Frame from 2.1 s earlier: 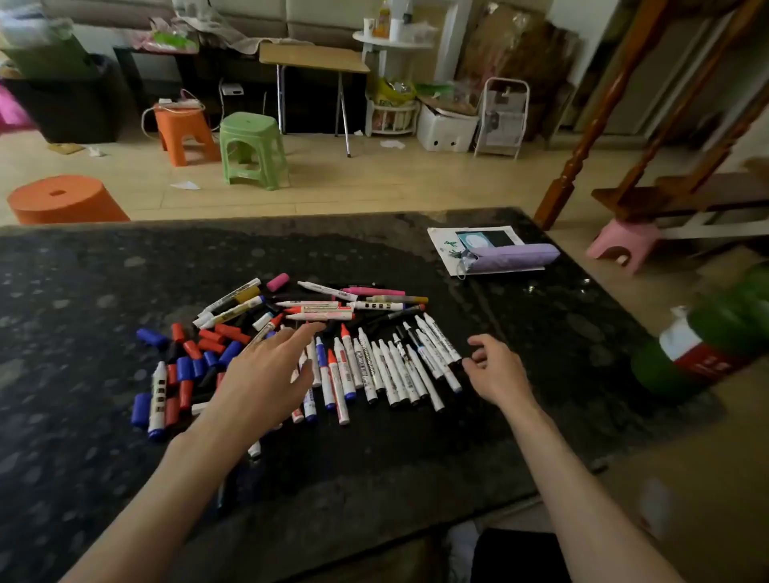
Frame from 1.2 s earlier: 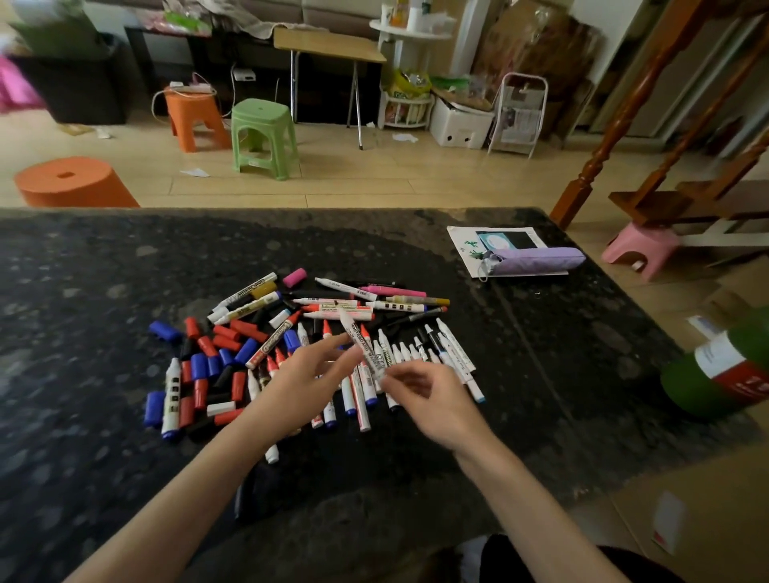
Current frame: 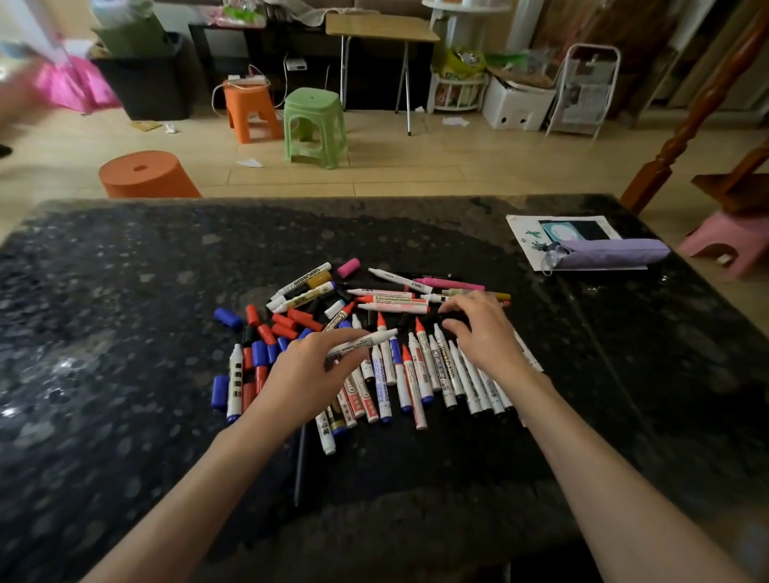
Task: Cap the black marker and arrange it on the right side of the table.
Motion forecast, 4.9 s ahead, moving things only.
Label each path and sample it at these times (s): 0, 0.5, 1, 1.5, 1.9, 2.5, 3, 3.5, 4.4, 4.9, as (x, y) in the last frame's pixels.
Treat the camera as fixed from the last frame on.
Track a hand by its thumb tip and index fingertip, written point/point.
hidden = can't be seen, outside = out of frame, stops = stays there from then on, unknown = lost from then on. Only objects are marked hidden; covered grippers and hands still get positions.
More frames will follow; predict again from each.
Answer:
white marker with black print: (361, 344) (360, 340) (360, 346) (360, 360) (362, 366) (360, 377) (342, 367) (337, 355) (336, 359) (345, 358)
black marker cap: hidden (430, 328) (410, 335) (400, 359) (398, 364) (396, 375) (418, 348) (449, 328) hidden hidden
left hand: (366, 346)/(373, 327) (367, 343)/(378, 328) (370, 349)/(382, 331) (366, 363)/(371, 358) (363, 361)/(369, 364) (362, 372)/(370, 376) (337, 366)/(339, 396) (338, 351)/(344, 366) (343, 356)/(343, 361) (350, 359)/(354, 356)
right hand: (446, 320)/(441, 307) (426, 335)/(428, 318) (418, 341)/(421, 323) (406, 361)/(397, 347) (401, 364)/(392, 351) (398, 376)/(388, 361) (419, 352)/(409, 339) (443, 329)/(446, 315) (395, 318)/(406, 303) (406, 325)/(405, 313)

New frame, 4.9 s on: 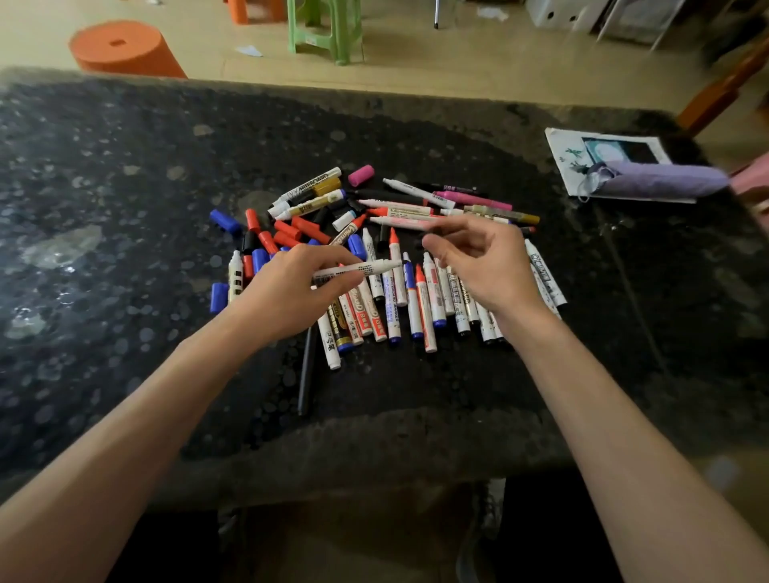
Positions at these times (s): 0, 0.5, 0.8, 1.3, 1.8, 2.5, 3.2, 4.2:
white marker with black print: (357, 269) (381, 278) (378, 283) (403, 279) (600, 302) (606, 311) (611, 319) (611, 319)
white marker with black print: (546, 273) (546, 273) (546, 273) (546, 273) (546, 273) (558, 270) (381, 265) (357, 281)
black marker cap: (429, 238) (441, 270) (425, 279) (452, 264) (606, 252) (597, 266) (588, 279) (588, 279)
left hand: (362, 272)/(366, 270) (387, 280)/(392, 280) (386, 282)/(393, 285) (409, 286)/(425, 281) (440, 292)/(459, 265) (435, 293)/(456, 272) (395, 264)/(386, 287) (366, 280)/(368, 269)
right hand: (427, 239)/(427, 226) (444, 279)/(441, 257) (424, 287)/(419, 271) (424, 276)/(424, 270) (593, 257)/(610, 250) (566, 283)/(577, 279) (427, 261)/(424, 255) (436, 270)/(432, 258)

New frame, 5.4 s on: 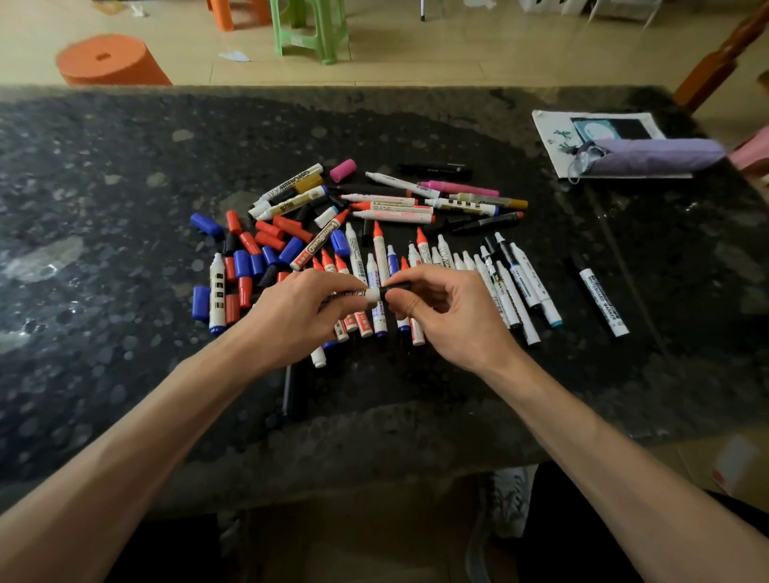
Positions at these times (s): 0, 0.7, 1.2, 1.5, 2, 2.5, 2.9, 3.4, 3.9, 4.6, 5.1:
white marker with black print: (348, 296) (328, 264) (339, 260) (347, 264) (343, 268) (364, 277) (369, 282) (366, 278) (370, 282) (347, 276) (373, 272)
black marker cap: (390, 293) (412, 290) (461, 217) hidden hidden hidden hidden hidden hidden hidden hidden
black marker cap: hidden hidden hidden hidden (463, 210) (447, 239) (428, 269) (408, 275) (407, 277) (467, 257) hidden
left hand: (365, 295)/(372, 301) (331, 260)/(345, 280) (344, 257)/(351, 276) (355, 263)/(364, 266) (350, 267)/(358, 261) (372, 277)/(384, 262) (379, 282)/(388, 267) (369, 277)/(382, 267) (379, 280)/(394, 285) (342, 274)/(359, 298) (369, 271)/(387, 291)
right hand: (393, 296)/(387, 283) (406, 294)/(407, 266) (458, 219)/(459, 204) (463, 220)/(465, 204) (456, 213)/(463, 200) (447, 244)/(452, 233) (435, 274)/(441, 257) (418, 280)/(408, 264) (415, 276)/(409, 262) (472, 255)/(466, 244) (503, 235)/(503, 228)

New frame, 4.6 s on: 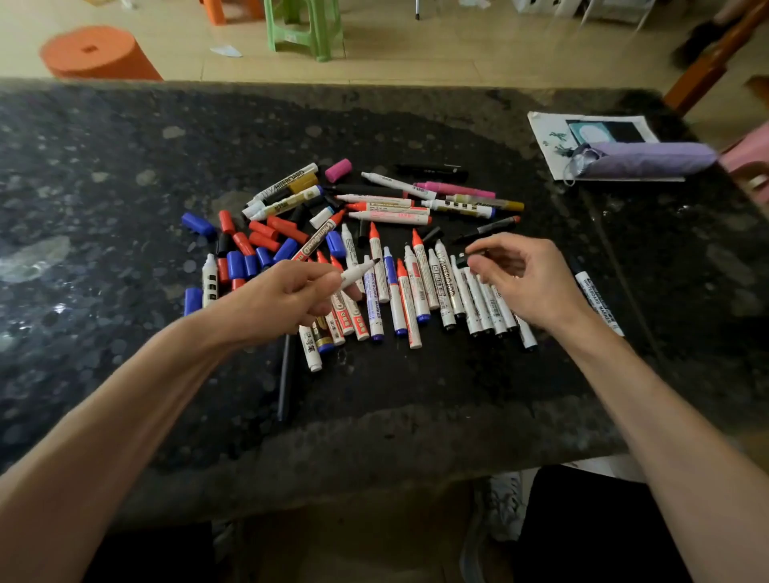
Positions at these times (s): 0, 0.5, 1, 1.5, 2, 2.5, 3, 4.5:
white marker with black print: (344, 279) (370, 276) (366, 285) (362, 294) (357, 290) (356, 290) (354, 292) (335, 270)
black marker cap: hidden hidden hidden (428, 278) (413, 277) (420, 277) (401, 282) hidden
left hand: (339, 277)/(356, 302) (366, 275)/(384, 295) (373, 285)/(381, 296) (372, 294)/(377, 281) (366, 290)/(373, 280) (365, 289)/(371, 276) (366, 291)/(374, 282) (336, 266)/(351, 277)
right hand: (470, 258)/(464, 247) (500, 237)/(500, 230) (468, 223)/(471, 220) (429, 267)/(433, 264) (422, 275)/(425, 267) (420, 280)/(416, 272) (404, 289)/(393, 271) (429, 231)/(436, 214)

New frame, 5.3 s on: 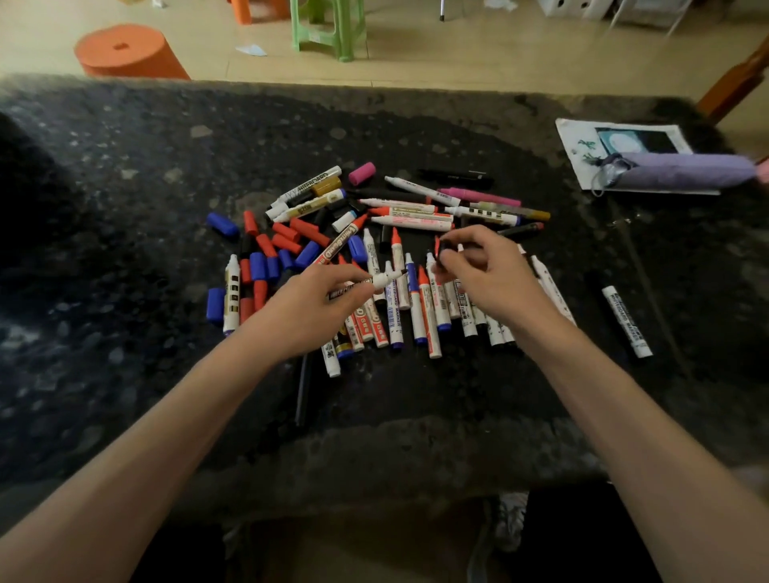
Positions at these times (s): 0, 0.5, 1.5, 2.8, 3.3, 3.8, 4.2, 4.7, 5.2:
white marker with black print: (367, 285) (381, 290) (373, 299) (356, 278) (345, 279) (367, 286) (370, 290) (368, 291) (378, 290)
black marker cap: (439, 250) (429, 277) (409, 295) hidden hidden hidden hidden hidden hidden
black marker cap: hidden hidden hidden hidden (448, 214) (435, 271) (431, 273) (409, 288) (414, 283)
left hand: (375, 280)/(381, 280) (384, 286)/(388, 287) (383, 292)/(394, 292) (363, 276)/(374, 287) (359, 277)/(364, 273) (376, 282)/(380, 272) (379, 288)/(383, 277) (382, 286)/(387, 282) (393, 286)/(398, 293)
right hand: (440, 247)/(437, 235) (438, 278)/(439, 274) (409, 298)/(399, 279) (452, 236)/(453, 219) (443, 219)/(446, 206) (437, 278)/(427, 261) (436, 274)/(440, 265) (414, 294)/(407, 278) (415, 286)/(412, 273)

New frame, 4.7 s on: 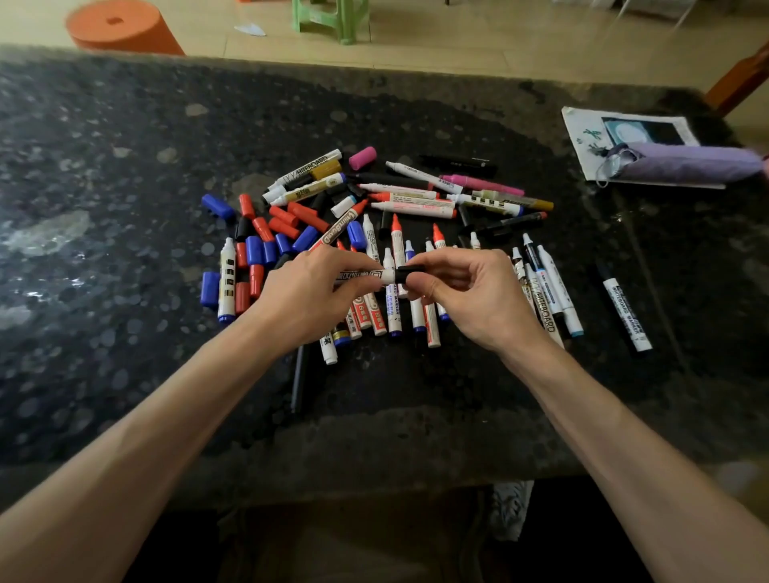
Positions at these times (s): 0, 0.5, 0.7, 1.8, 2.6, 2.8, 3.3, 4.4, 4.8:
white marker with black print: (367, 276) (377, 275) (402, 270) hidden hidden hidden (609, 311) stops
slim white marker with black neck: (541, 272) (541, 272) (541, 272) (541, 272) (546, 265) (534, 252) (383, 255) (375, 268) (371, 268)
black marker cap: (408, 274) (415, 269) (445, 250) hidden hidden hidden (578, 269) stops
left hand: (381, 272)/(386, 268) (392, 273)/(397, 280) (410, 276)/(421, 252) (409, 269)/(432, 252) (408, 268)/(431, 253) (424, 269)/(438, 255) (394, 248)/(401, 262) (388, 265)/(388, 253) (388, 266)/(388, 253)
right hand: (414, 281)/(407, 265) (415, 273)/(412, 260) (412, 266)/(416, 252) (551, 283)/(555, 282) (550, 281)/(561, 283) (533, 266)/(533, 265) (451, 261)/(450, 253) (458, 245)/(455, 236) (446, 256)/(447, 241)

